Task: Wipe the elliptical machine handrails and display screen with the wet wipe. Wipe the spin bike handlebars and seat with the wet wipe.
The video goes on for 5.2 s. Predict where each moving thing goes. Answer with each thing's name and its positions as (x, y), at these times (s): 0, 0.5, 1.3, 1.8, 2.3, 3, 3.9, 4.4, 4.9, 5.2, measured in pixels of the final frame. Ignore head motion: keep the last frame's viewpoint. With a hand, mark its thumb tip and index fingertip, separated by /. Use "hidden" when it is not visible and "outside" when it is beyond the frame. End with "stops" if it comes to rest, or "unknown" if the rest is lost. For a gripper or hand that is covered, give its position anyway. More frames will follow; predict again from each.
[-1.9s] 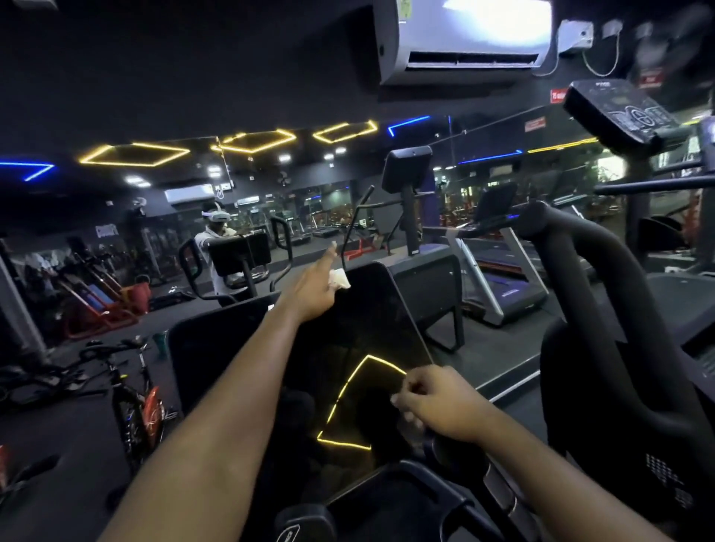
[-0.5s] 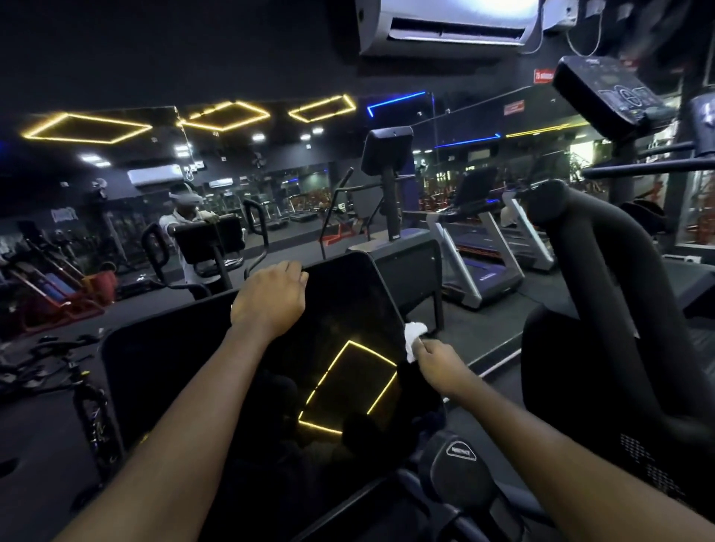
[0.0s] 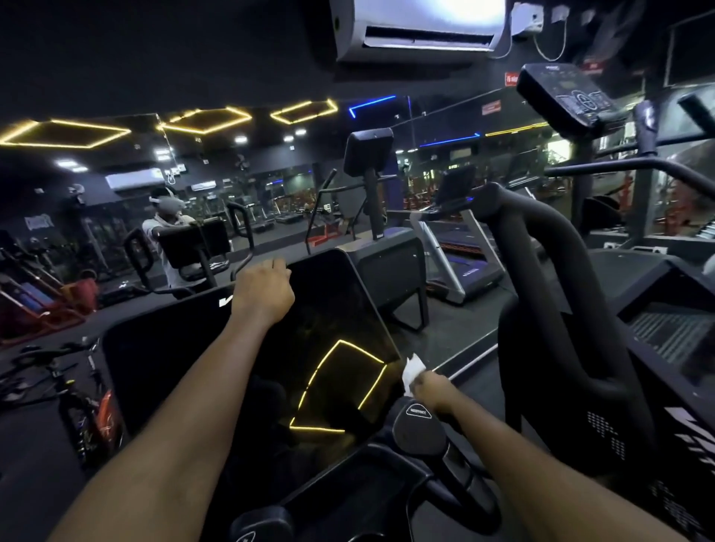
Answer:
white wet wipe: (412, 372) (405, 348) (340, 539) outside outside hidden hidden hidden hidden hidden
left hand: (284, 269)/(277, 271) (270, 327)/(279, 320) (231, 541)/(256, 517) outside outside unknown
right hand: (416, 390)/(416, 391) (415, 350)/(422, 373) (371, 525)/outside outside outside unknown

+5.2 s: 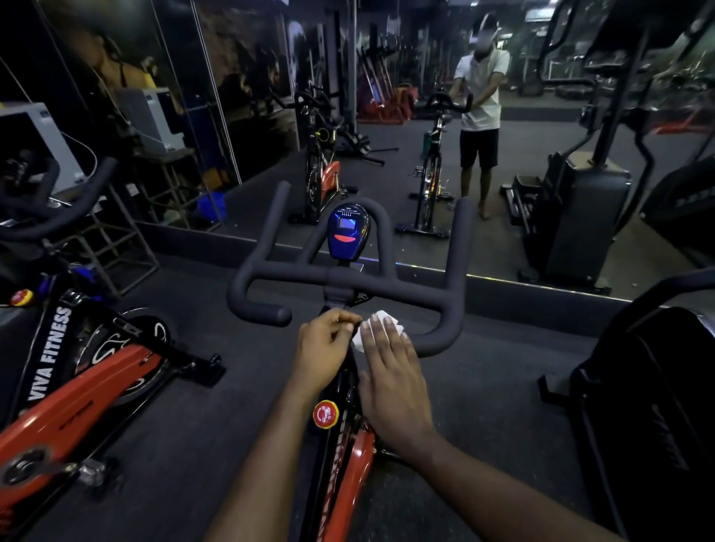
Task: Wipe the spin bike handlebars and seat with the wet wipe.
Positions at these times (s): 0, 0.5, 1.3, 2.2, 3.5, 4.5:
white wet wipe: (377, 330) (429, 333) (437, 336) (455, 311) (458, 295) (468, 243)
left hand: (347, 327)/(360, 322) (363, 326)/(361, 325) (379, 311)/(376, 316) (392, 312)/(383, 327) (392, 307)/(383, 322) (423, 280)/(418, 291)
right hand: (366, 373)/(369, 323) (403, 376)/(425, 329) (417, 365)/(432, 327) (462, 323)/(461, 301) (479, 323)/(451, 298) (487, 262)/(467, 239)

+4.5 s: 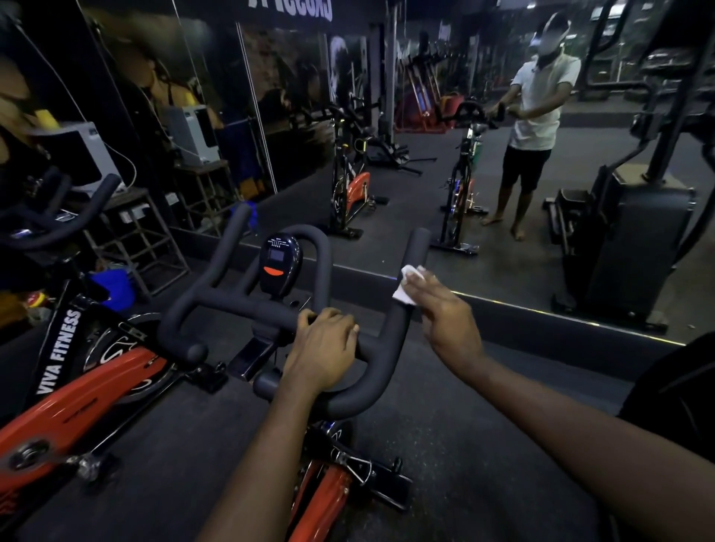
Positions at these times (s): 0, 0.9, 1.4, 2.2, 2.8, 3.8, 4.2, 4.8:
white wet wipe: (409, 285) (394, 305) (416, 287) (404, 244) (430, 229) (430, 259) (431, 266) (420, 315)
left hand: (351, 325)/(351, 335) (352, 323)/(350, 335) (356, 260)/(353, 267) stops
right hand: (431, 308)/(406, 280) (399, 318)/(388, 306) (403, 299)/(410, 283) (406, 265)/(392, 260) (433, 229)/(426, 238) (424, 258)/(413, 253) (426, 263)/(416, 257) (412, 307)/(403, 312)

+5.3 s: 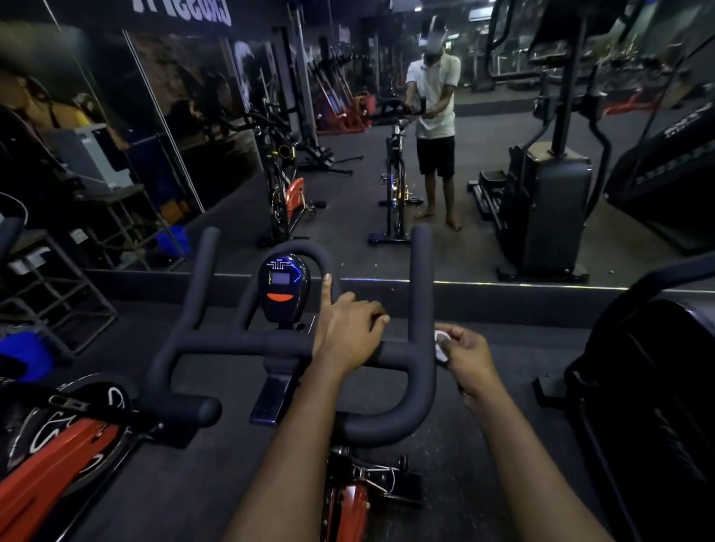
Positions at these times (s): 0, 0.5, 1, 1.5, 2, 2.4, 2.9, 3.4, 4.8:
white wet wipe: (440, 344) (441, 378) (447, 434) (368, 500) (340, 456) (389, 455) (415, 457) (414, 338) (390, 355)
left hand: (385, 311)/(380, 316) (387, 334)/(384, 340) (379, 375)/(387, 368) (340, 494)/(335, 511) (341, 470)/(301, 436) (381, 458)/(310, 466) (396, 466)/(326, 477) (416, 366)/(417, 369) (402, 392)/(413, 379)
right hand: (435, 335)/(426, 332) (432, 375)/(422, 374) (461, 428)/(451, 423) (405, 485)/(413, 475) (390, 425)/(380, 412) (420, 417)/(389, 400) (458, 400)/(430, 374) (454, 386)/(435, 330) (429, 357)/(434, 328)

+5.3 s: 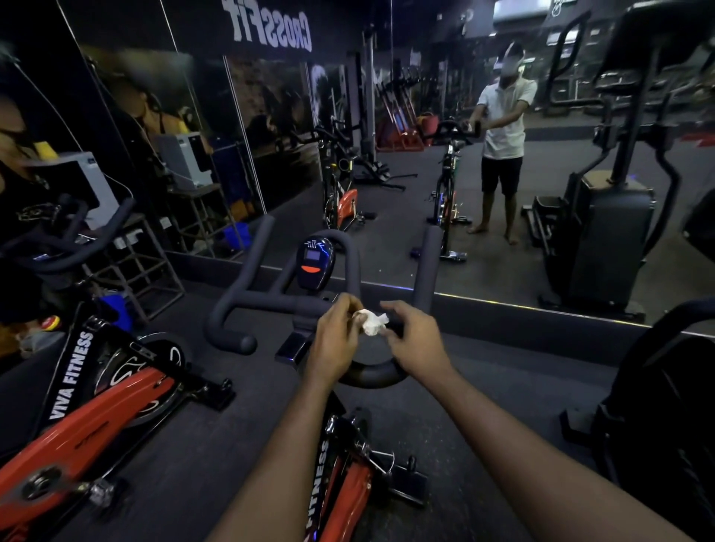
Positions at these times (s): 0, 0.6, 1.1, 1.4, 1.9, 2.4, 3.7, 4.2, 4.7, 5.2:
white wet wipe: (372, 322) (366, 302) (375, 310) (365, 304) (367, 304) (365, 302) (128, 357) (95, 391) (101, 397) (89, 404)
left hand: (358, 318)/(359, 315) (336, 320)/(339, 306) (339, 323)/(342, 310) (337, 329)/(340, 314) (332, 328)/(336, 316) (331, 313)/(337, 301) (116, 347)/(109, 352) (88, 363)/(85, 377) (81, 394)/(62, 396) (80, 382)/(78, 387)
right hand: (386, 333)/(381, 308) (377, 312)/(373, 313) (389, 312)/(381, 311) (371, 300)/(371, 309) (377, 303)/(379, 311) (370, 301)/(368, 300) (146, 341)/(147, 342) (100, 374)/(117, 356) (122, 378)/(113, 381) (113, 389)/(107, 381)

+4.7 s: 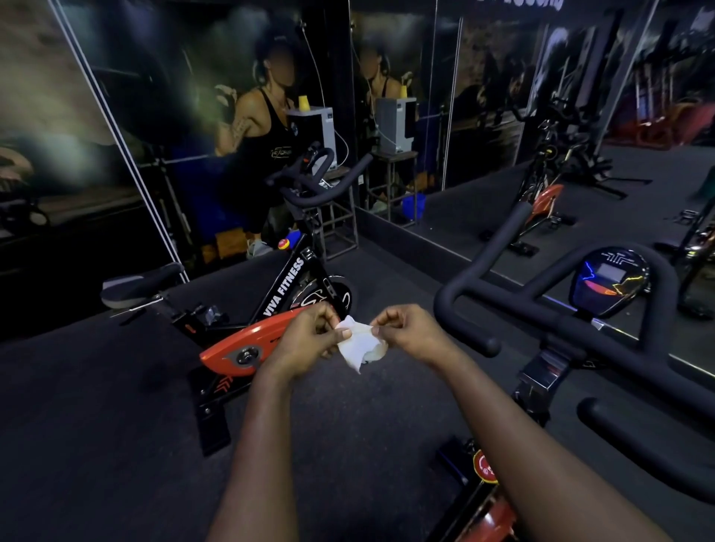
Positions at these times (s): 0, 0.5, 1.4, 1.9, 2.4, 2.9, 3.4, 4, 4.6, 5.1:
white wet wipe: (360, 343) (349, 344) (362, 328) (381, 324) (363, 328) (385, 327) (378, 312) (359, 355) (351, 357) (378, 344)
left hand: (347, 334)/(336, 330) (347, 322)/(343, 325) (339, 339)/(327, 317) (334, 327)/(329, 307) (311, 309)/(318, 309) (339, 321)/(337, 319) (316, 307)/(306, 301) (347, 291)/(347, 286) (314, 306)/(302, 314) (367, 335)/(370, 318)
right hand: (376, 332)/(371, 333) (366, 338)/(366, 330) (395, 322)/(392, 307) (425, 292)/(419, 302) (403, 314)/(409, 317) (433, 313)/(428, 313) (437, 304)/(441, 297) (371, 338)/(373, 320) (364, 342)/(371, 334) (399, 339)/(396, 328)

